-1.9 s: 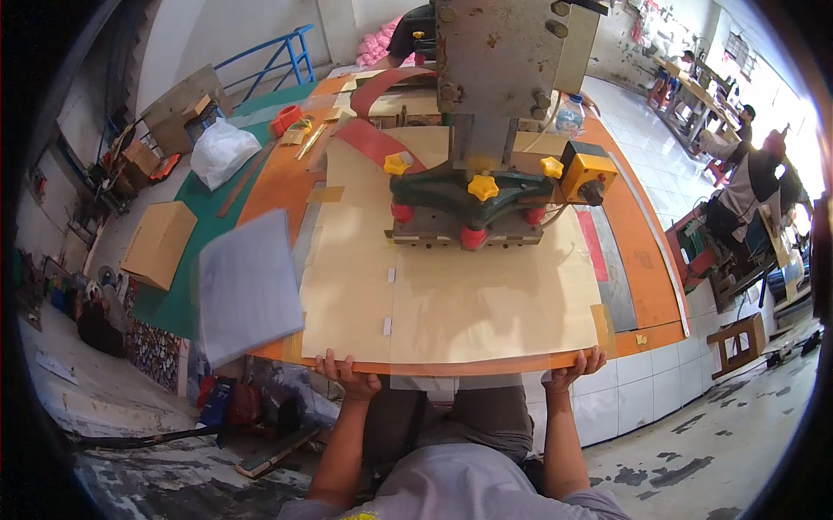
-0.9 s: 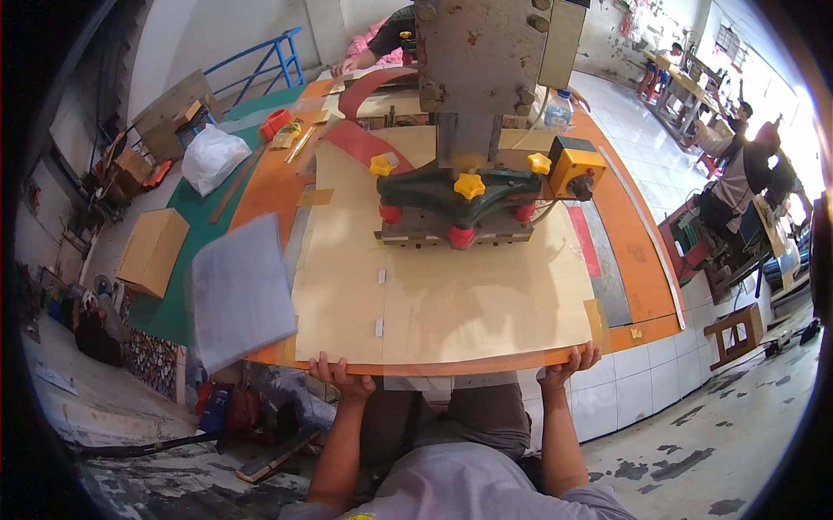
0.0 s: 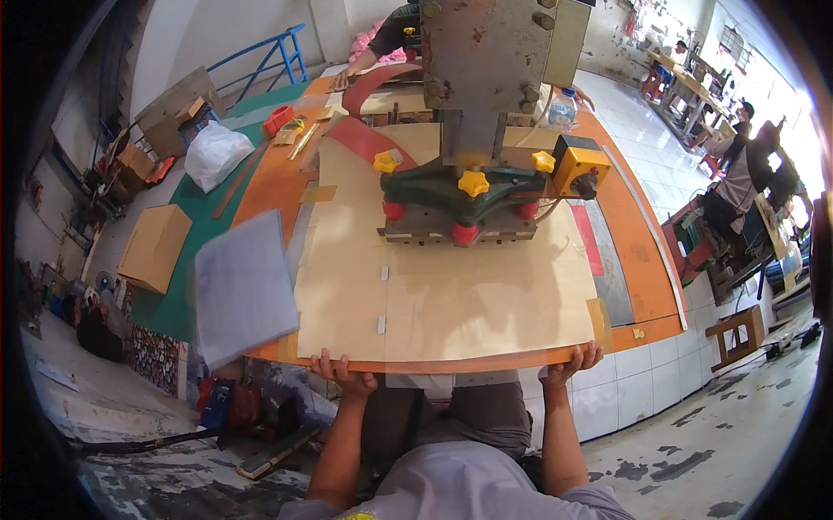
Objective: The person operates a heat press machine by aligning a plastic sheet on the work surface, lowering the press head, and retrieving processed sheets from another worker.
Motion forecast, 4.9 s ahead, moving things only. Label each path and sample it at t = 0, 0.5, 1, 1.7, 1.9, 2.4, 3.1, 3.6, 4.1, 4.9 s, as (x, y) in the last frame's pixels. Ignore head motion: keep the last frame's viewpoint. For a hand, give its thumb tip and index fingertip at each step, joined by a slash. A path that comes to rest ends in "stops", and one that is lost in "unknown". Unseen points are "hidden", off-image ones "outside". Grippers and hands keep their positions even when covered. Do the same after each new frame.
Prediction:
clear plastic sheet: (462, 322) (462, 322) (462, 322) (462, 322) (462, 322) (462, 322) (466, 314) (467, 311) (467, 309) (465, 299)
left hand: (368, 371)/(342, 352) (368, 370)/(342, 352) (367, 369)/(341, 351) (370, 371)/(343, 352) (366, 375)/(341, 354) (360, 285)/(351, 271) (384, 252)/(384, 235) (392, 267)/(392, 245) (427, 290)/(418, 250) (447, 329)/(436, 291)
right hand: (559, 365)/(576, 342) (559, 364)/(575, 342) (560, 363)/(576, 341) (563, 363)/(580, 341) (569, 365)/(579, 341) (548, 262)/(553, 239) (533, 246)/(529, 234) (537, 263)/(528, 241) (500, 288)/(503, 251) (488, 308)/(494, 272)

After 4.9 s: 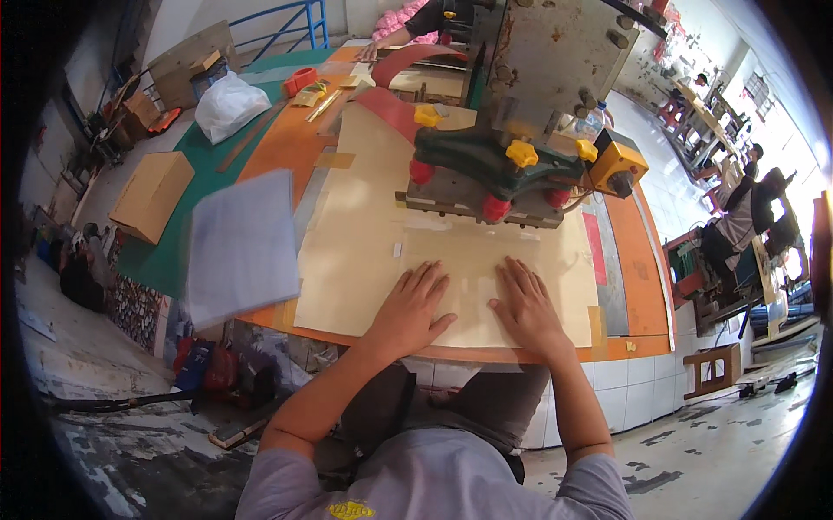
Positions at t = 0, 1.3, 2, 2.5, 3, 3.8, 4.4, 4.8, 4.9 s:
clear plastic sheet: (474, 286) (475, 289) (473, 284) (473, 284) (473, 284) (473, 284) (477, 288) (480, 308) (483, 315)
left hand: (451, 314)/(444, 275) (405, 324)/(403, 287) (366, 331)/(361, 304) (366, 330)/(362, 304) (366, 329)/(364, 305) (385, 341)/(371, 314) (406, 317)/(383, 295) (374, 333)/(364, 306) (372, 335)/(363, 307)
right hand: (493, 299)/(504, 264) (534, 313)/(541, 286) (560, 334)/(557, 325) (563, 337)/(557, 329) (564, 338)/(556, 329) (543, 344)/(551, 327) (483, 348)/(478, 322) (507, 344)/(493, 314) (512, 353)/(497, 324)

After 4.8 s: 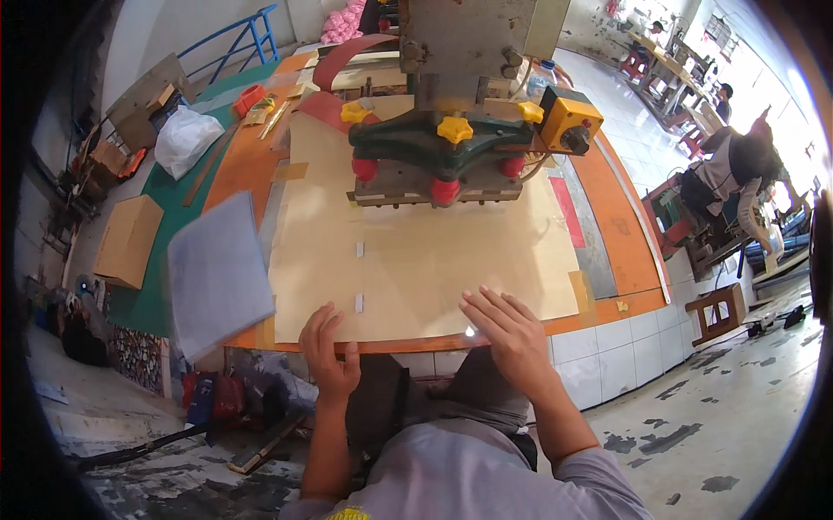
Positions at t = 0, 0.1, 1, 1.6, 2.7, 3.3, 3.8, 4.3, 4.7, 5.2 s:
clear plastic sheet: (453, 294) (457, 301) (490, 346) (490, 348) (588, 387) (513, 393) hidden hidden hidden hidden
clear plastic sheet: (219, 273) (219, 273) (219, 273) (219, 273) (219, 273) (219, 273) (219, 273) (223, 267) (355, 294) (443, 310)
left hand: (352, 336)/(338, 311) (350, 339)/(337, 313) (434, 327)/(441, 312) (429, 333)/(446, 311) (335, 334)/(322, 306) (333, 332)/(318, 301) (248, 313)/(242, 300) (225, 300)/(231, 300) (327, 336)/(322, 330) (441, 377)/(433, 336)
right hand: (487, 326)/(465, 298) (493, 335)/(472, 308) (549, 398)/(537, 394) (560, 394)/(547, 388) (657, 378)/(653, 375) (543, 404)/(544, 399) (525, 393)/(523, 390) (531, 370)/(528, 364) (504, 376)/(491, 373) (526, 340)/(518, 334)

